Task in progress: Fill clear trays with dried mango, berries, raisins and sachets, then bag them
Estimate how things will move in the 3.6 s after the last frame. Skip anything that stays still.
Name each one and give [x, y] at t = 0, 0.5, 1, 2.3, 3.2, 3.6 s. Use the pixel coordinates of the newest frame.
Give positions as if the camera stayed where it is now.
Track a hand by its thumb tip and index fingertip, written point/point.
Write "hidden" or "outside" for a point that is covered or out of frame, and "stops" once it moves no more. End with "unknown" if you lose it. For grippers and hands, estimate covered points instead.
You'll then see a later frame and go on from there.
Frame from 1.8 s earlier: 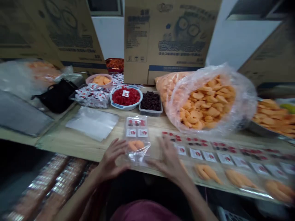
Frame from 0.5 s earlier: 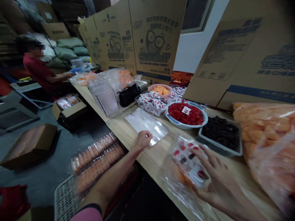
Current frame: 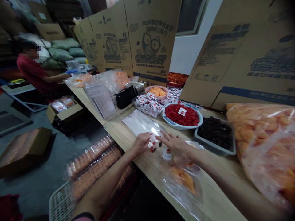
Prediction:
clear tray of dried fruit: [168, 152] [164, 152] [166, 146] [190, 177] [188, 164] [192, 166]
clear plastic bag: [142, 126] [143, 127] [143, 127] [189, 160] [190, 167] [193, 169]
left hand: [151, 140]/[153, 141] [150, 141]/[155, 141] [144, 141]/[146, 144] [189, 172]/[194, 178] [184, 187]/[195, 194] [186, 193]/[187, 199]
right hand: [170, 166]/[155, 139] [165, 165]/[152, 136] [164, 157]/[159, 133] [181, 196]/[196, 164] [186, 180]/[185, 167] [182, 185]/[188, 180]

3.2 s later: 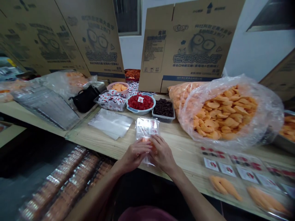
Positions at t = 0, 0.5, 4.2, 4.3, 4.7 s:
clear tray of dried fruit: [147, 135] [150, 135] [157, 134] stops
clear plastic bag: [147, 136] [150, 137] [155, 139] stops
left hand: [147, 152]/[154, 152] [148, 155]/[150, 159] [113, 130]/[113, 132] stops
right hand: [150, 148]/[148, 140] [149, 153]/[152, 147] unknown

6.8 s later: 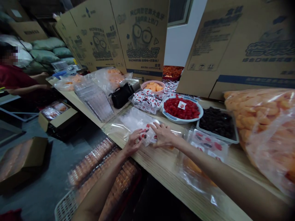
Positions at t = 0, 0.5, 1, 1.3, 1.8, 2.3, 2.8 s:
clear tray of dried fruit: [158, 136] [154, 136] [152, 138] [145, 137] [140, 133] [192, 146] [202, 156]
clear plastic bag: [131, 127] [130, 128] [130, 129] [130, 129] [136, 131] [192, 146] [201, 160]
left hand: [142, 140]/[142, 142] [143, 141]/[144, 143] [143, 146]/[144, 145] [140, 138]/[143, 132] [150, 143]/[154, 139] [203, 184]/[216, 190] [176, 152]/[173, 146]
right hand: [153, 147]/[148, 125] [151, 146]/[145, 124] [148, 149]/[142, 127] [145, 152]/[141, 127] [151, 147]/[144, 125] [193, 169]/[195, 148] [201, 183]/[215, 163]

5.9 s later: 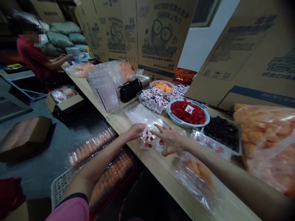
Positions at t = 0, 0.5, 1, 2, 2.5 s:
clear tray of dried fruit: [162, 141] [160, 134] [158, 132] [149, 129] [143, 125]
clear plastic bag: [144, 122] [139, 120] [136, 120] [133, 121] [142, 124]
left hand: [145, 131]/[145, 133] [145, 132]/[149, 131] [138, 133]/[139, 135] [146, 130]/[150, 128] [149, 130]/[152, 129]
right hand: [164, 156]/[149, 132] [158, 147]/[149, 125] [153, 142]/[149, 123] [146, 141]/[147, 120] [153, 138]/[155, 135]

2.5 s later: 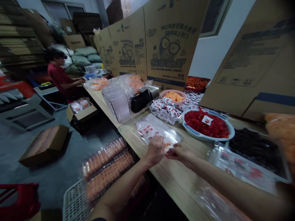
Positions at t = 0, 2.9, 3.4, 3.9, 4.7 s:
clear tray of dried fruit: [156, 138] outside stops
clear tray of dried fruit: hidden hidden hidden outside [175, 153]
clear plastic bag: [154, 136] outside stops
left hand: [162, 142]/[166, 142] [162, 148]/[162, 150] [161, 145]/[160, 148] [156, 142]/[158, 144] [157, 144]/[161, 144]

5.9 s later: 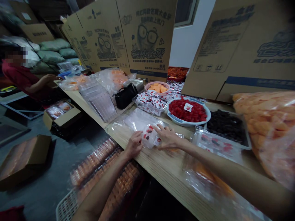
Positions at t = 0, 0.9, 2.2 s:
clear tray of dried fruit: [159, 138] [152, 137] [136, 129]
left hand: [141, 142]/[142, 144] [147, 138]/[152, 136] [157, 155]/[162, 155]
right hand: [158, 149]/[152, 126] [149, 152]/[145, 126] [147, 135]/[151, 134]

